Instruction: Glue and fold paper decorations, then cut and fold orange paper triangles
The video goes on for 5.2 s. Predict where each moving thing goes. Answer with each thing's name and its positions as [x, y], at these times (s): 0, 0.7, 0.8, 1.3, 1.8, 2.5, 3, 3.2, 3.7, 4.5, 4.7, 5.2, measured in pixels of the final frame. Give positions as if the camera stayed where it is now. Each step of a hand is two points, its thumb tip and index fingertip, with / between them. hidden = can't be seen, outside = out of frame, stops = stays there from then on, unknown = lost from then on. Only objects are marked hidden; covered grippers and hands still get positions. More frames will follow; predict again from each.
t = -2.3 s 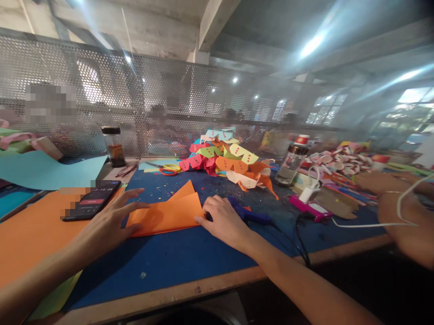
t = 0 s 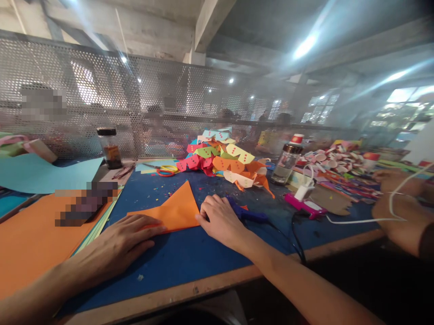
left hand: [151, 240]/[168, 230] [152, 244]/[168, 229] [152, 244]/[169, 230] [154, 244]/[170, 231] [155, 244]/[172, 232] [155, 244]/[172, 232] [155, 244]/[170, 232] [155, 244]/[171, 232] [156, 244]/[170, 233] [165, 226]/[165, 232] [163, 226]/[167, 229] [156, 227]/[163, 228]
right hand: [200, 214]/[206, 220] [200, 214]/[205, 221] [200, 214]/[206, 220] [199, 209]/[201, 209] [172, 225]/[173, 226] [172, 229]/[173, 225] [184, 227]/[183, 224] [193, 225]/[190, 222] [208, 222]/[201, 221] [188, 222]/[185, 225] stops

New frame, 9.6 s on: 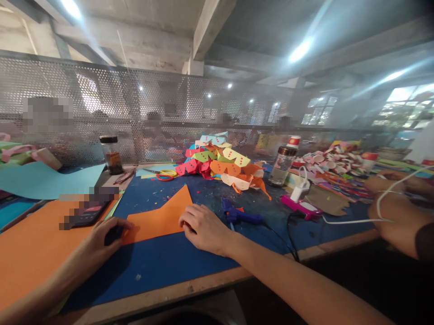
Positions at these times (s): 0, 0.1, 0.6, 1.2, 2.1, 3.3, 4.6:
left hand: [124, 236]/[129, 228] [121, 237]/[129, 227] [120, 239]/[129, 228] [122, 236]/[129, 227] [156, 228]/[160, 232] [133, 234]/[143, 233] [172, 196]/[171, 194]
right hand: [187, 225]/[182, 228] [187, 225]/[183, 227] [187, 225]/[182, 227] [187, 225]/[182, 228] [172, 229]/[174, 228] [196, 227]/[188, 225] [188, 206]/[178, 204]

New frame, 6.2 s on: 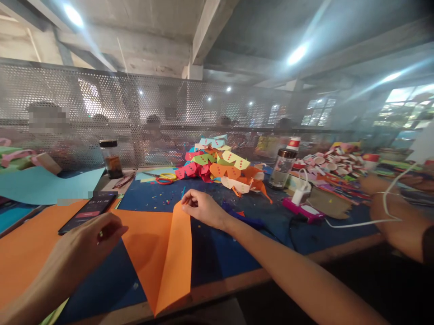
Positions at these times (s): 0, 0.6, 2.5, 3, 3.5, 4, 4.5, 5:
folded orange paper sheet: [159, 248] [167, 247] [168, 249] [168, 249] [168, 249] [170, 247] stops
left hand: [126, 228]/[119, 230] [166, 229]/[170, 235] [167, 226]/[174, 224] [167, 227]/[174, 224] [167, 228]/[173, 225] [166, 229]/[175, 224] stops
right hand: [183, 207]/[183, 206] [184, 203]/[184, 207] [193, 212]/[187, 211] [192, 208]/[188, 209] [192, 211]/[186, 210] [194, 204]/[191, 203] stops

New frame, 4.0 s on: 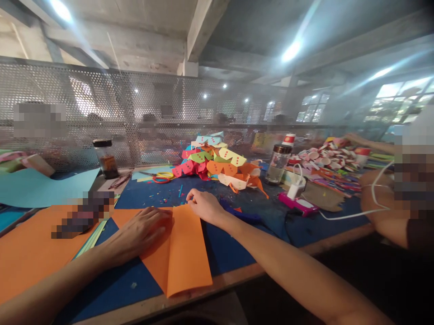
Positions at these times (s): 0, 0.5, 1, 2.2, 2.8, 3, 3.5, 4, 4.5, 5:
folded orange paper sheet: [168, 245] [169, 244] [169, 243] [170, 242] [170, 242] [170, 242] [171, 241] [170, 233] stops
left hand: [164, 227]/[173, 222] [165, 230]/[173, 222] [165, 229]/[174, 221] [165, 232]/[173, 222] [165, 231]/[174, 222] [167, 233]/[174, 222] [167, 234]/[174, 221] [168, 236]/[176, 218] stops
right hand: [192, 202]/[188, 201] [190, 207]/[187, 204] [190, 204]/[187, 200] [190, 208]/[185, 210] [191, 207]/[186, 209] [190, 205]/[187, 206] [190, 211]/[185, 213] [189, 203]/[187, 202] [189, 211]/[186, 212] [187, 205]/[186, 205]

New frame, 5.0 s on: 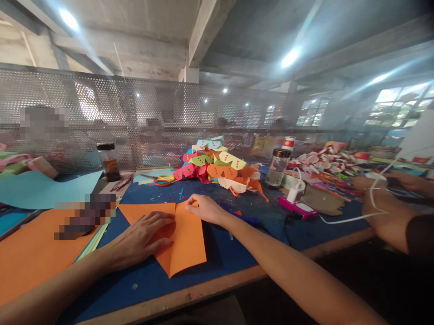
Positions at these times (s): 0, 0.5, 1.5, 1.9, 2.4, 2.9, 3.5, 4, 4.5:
folded orange paper sheet: [172, 233] [172, 233] [173, 229] [174, 227] [174, 226] [175, 223] [176, 222] stops
right hand: [187, 207]/[186, 208] [189, 216]/[185, 217] [189, 214]/[186, 215] [189, 211]/[187, 212] [188, 215]/[185, 215] [190, 210]/[186, 211] [191, 215]/[186, 216] [187, 205]/[184, 203] [191, 216]/[184, 216]

